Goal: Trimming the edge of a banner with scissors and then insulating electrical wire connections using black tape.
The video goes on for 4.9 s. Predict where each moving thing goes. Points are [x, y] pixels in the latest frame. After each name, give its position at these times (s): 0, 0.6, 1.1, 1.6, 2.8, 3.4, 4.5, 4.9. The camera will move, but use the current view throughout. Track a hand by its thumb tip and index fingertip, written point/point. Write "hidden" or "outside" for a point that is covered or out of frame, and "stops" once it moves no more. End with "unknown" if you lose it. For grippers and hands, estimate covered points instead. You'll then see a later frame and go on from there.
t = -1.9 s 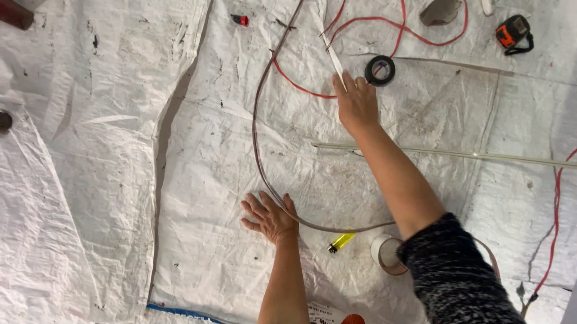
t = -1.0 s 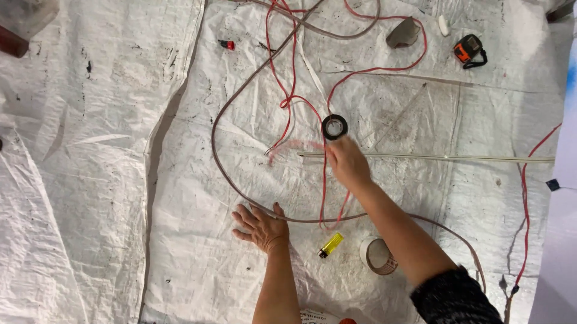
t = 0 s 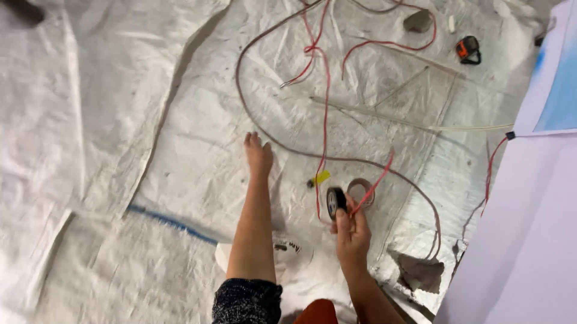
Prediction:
black electrical tape roll: [336, 203] outside outside outside outside outside outside outside
long red electrical wire: [325, 135] [270, 275] outside outside outside outside outside outside
left hand: [269, 143]/[260, 133] [207, 164]/[219, 156] [85, 224]/[81, 225] outside outside outside outside outside
right hand: [339, 213]/[343, 196] outside outside outside outside outside outside outside

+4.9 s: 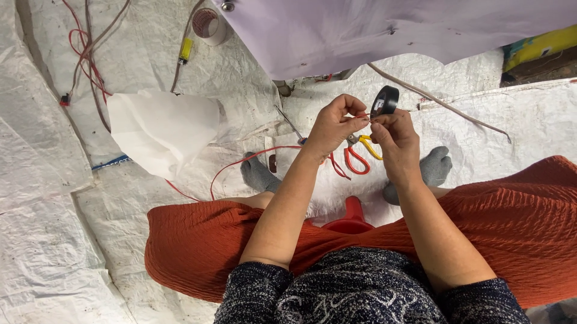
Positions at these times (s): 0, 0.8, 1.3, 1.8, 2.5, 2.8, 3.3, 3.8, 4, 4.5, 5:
black electrical tape roll: [385, 102] [382, 102] [371, 105] [385, 99] [370, 104] [380, 100] [373, 112] [352, 137] stops
long red electrical wire: [243, 159] [242, 160] [241, 160] [241, 160] [240, 161] [241, 161] [237, 162] stops
left hand: [366, 121]/[363, 105] [362, 121]/[360, 109] [359, 122]/[358, 108] [363, 126]/[362, 117] [356, 132]/[356, 130] [357, 128]/[358, 125] [322, 106]/[321, 103] [313, 99]/[310, 97] [313, 96]/[309, 95] [318, 94]/[311, 93] [322, 90]/[316, 89]
right hand: [374, 124]/[374, 120] [377, 132]/[377, 129] [366, 130]/[366, 130] [379, 121]/[375, 118] [366, 128]/[373, 131] [375, 124]/[370, 125] [362, 134]/[364, 128] [345, 108]/[347, 106] [327, 76]/[329, 78] [336, 80]/[336, 79] [346, 81]/[341, 79]

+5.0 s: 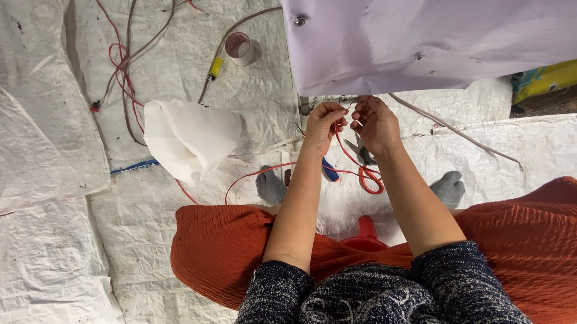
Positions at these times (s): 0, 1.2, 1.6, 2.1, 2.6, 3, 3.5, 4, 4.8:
left hand: [345, 110]/[339, 108] [347, 108]/[341, 105] [350, 108]/[345, 104] [348, 112]/[346, 106] [350, 109]/[348, 105] [354, 109]/[353, 106] [351, 105]/[351, 103] [348, 106]/[351, 104] [350, 110]/[348, 112]
right hand: [368, 103]/[363, 101] [353, 107]/[354, 108] [348, 108]/[352, 114] [353, 111]/[354, 116] [357, 111]/[358, 113] [357, 111]/[357, 113] [358, 110]/[360, 111] [362, 103]/[362, 107] [356, 109]/[357, 113]

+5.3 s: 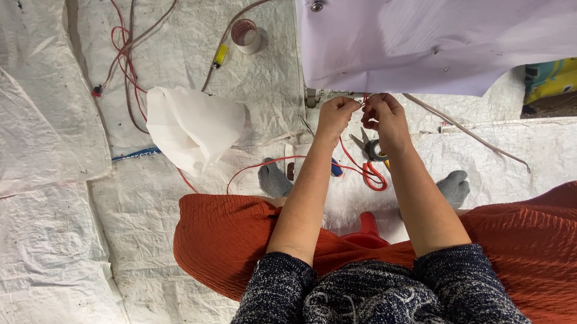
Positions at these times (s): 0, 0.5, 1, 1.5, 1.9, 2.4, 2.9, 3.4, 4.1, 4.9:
left hand: [359, 103]/[356, 106] [357, 102]/[355, 106] [365, 94]/[364, 96] [359, 94]/[360, 97] [362, 102]/[362, 100] [363, 106]/[363, 99] [366, 98]/[368, 96] [376, 96]/[366, 98] [377, 99]/[369, 98] [374, 94]/[369, 95]
right hand: [370, 99]/[368, 103] [363, 100]/[365, 104] [361, 101]/[364, 106] [371, 92]/[366, 101] [374, 104]/[373, 102] [379, 105]/[378, 100] [379, 107]/[375, 101] [378, 108]/[378, 108] [382, 107]/[382, 104] [378, 102]/[380, 102]

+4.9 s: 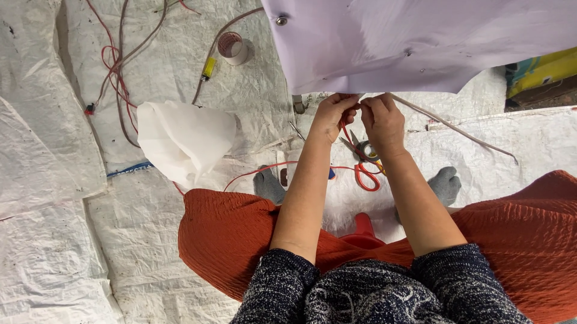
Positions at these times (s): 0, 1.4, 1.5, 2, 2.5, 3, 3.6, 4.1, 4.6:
left hand: [359, 96]/[355, 97] [359, 102]/[355, 97] [360, 103]/[354, 98] [356, 103]/[353, 98] [354, 101]/[351, 98] [353, 105]/[351, 99] stops
right hand: [364, 104]/[365, 103] [364, 105]/[366, 105] [363, 105]/[364, 105] [358, 108]/[355, 112] [361, 111]/[362, 109] [359, 110]/[358, 111] [358, 100]/[360, 105] [360, 102]/[358, 113] [358, 94]/[361, 112]

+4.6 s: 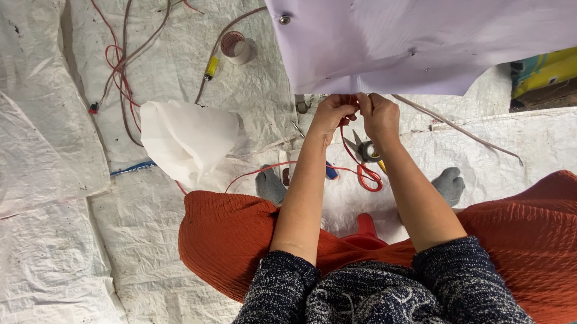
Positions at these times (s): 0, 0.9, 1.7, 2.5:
right hand: [361, 94]/[364, 112] [359, 108]/[361, 101] [360, 102]/[358, 107] [359, 101]/[356, 107]

